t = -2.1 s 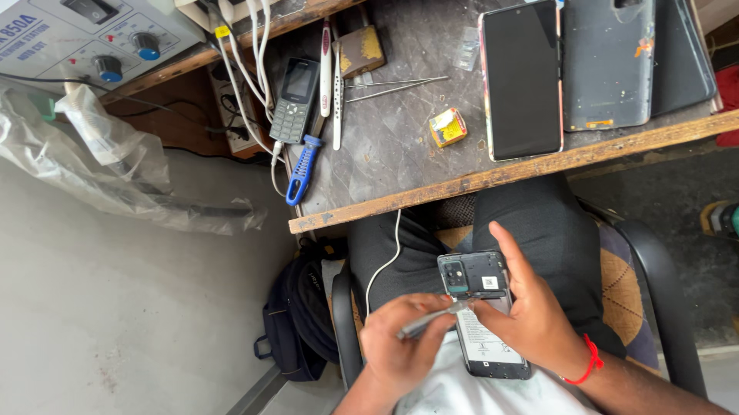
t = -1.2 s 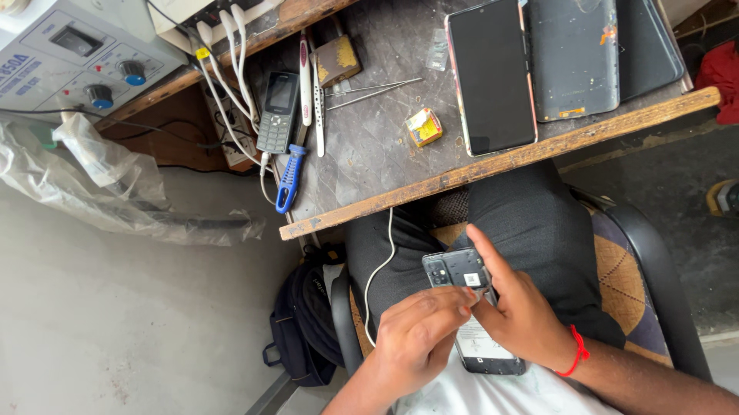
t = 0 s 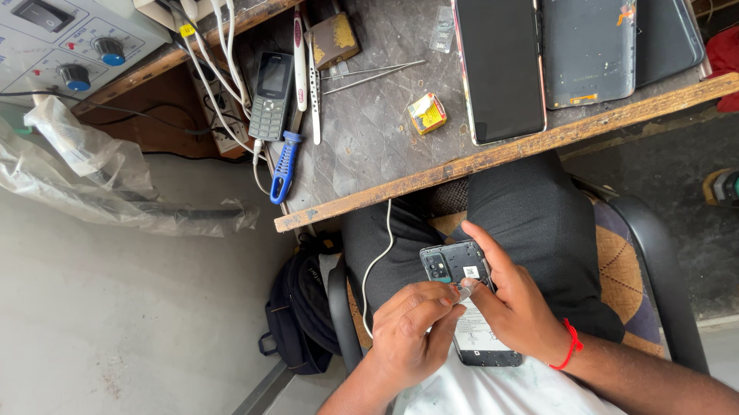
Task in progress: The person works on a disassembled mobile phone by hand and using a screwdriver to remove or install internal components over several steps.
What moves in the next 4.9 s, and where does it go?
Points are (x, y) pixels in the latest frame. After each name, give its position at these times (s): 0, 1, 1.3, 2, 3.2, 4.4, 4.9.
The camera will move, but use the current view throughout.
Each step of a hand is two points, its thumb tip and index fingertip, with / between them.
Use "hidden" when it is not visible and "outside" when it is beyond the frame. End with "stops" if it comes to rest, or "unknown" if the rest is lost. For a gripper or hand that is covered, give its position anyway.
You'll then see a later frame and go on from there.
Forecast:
slim silver precision screwdriver: (453, 299) (400, 307) (402, 315) (405, 314) (469, 298) hidden hidden
left hand: (466, 302)/(444, 301) (415, 307)/(384, 293) (421, 309)/(392, 304) (425, 310)/(397, 302) (477, 309)/(463, 314) (472, 313)/(479, 303) (462, 322)/(498, 306)
right hand: (466, 284)/(462, 226) (463, 296)/(457, 284) (460, 296)/(457, 284) (459, 297)/(454, 285) (485, 264)/(457, 240) (485, 270)/(458, 243) (494, 260)/(473, 237)

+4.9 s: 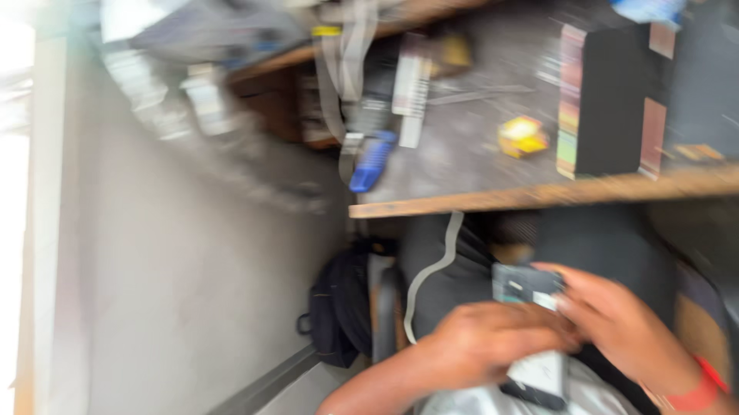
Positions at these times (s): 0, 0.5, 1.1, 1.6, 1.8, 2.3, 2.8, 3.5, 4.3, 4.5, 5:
opened black smartphone with exposed battery: (531, 332) (524, 286) (527, 344) (523, 348) (526, 349) (527, 350) (524, 351) (522, 352) stops
left hand: (526, 353)/(573, 345) (516, 343)/(531, 320) (542, 362)/(596, 356) (555, 356)/(591, 341) (562, 357)/(592, 346) (540, 342)/(544, 317) (461, 298)/(466, 271) (531, 330)/(502, 285) (536, 338)/(504, 299) (536, 345)/(507, 302) (535, 337)/(504, 299)
right hand: (560, 303)/(540, 276) (494, 285)/(478, 263) (548, 318)/(525, 286) (550, 318)/(521, 286) (546, 318)/(517, 288) (558, 326)/(529, 283) (550, 326)/(523, 292) (544, 346)/(518, 305) (547, 352)/(520, 315) (553, 358)/(520, 327) (551, 357)/(520, 319)

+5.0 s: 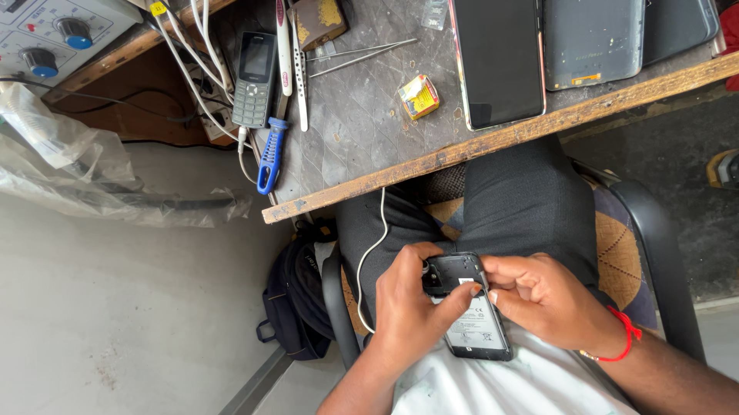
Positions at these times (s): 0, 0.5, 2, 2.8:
opened black smartphone with exposed battery: (466, 308) (467, 305) (474, 300) (472, 287)
slim silver precision screwdriver: hidden hidden (414, 278) (399, 264)
left hand: (473, 286)/(437, 256) (470, 286)/(439, 249) (448, 278)/(438, 239) (431, 283)/(417, 222)
right hand: (492, 299)/(458, 270) (490, 301)/(460, 262) (486, 278)/(472, 260) (486, 267)/(484, 249)

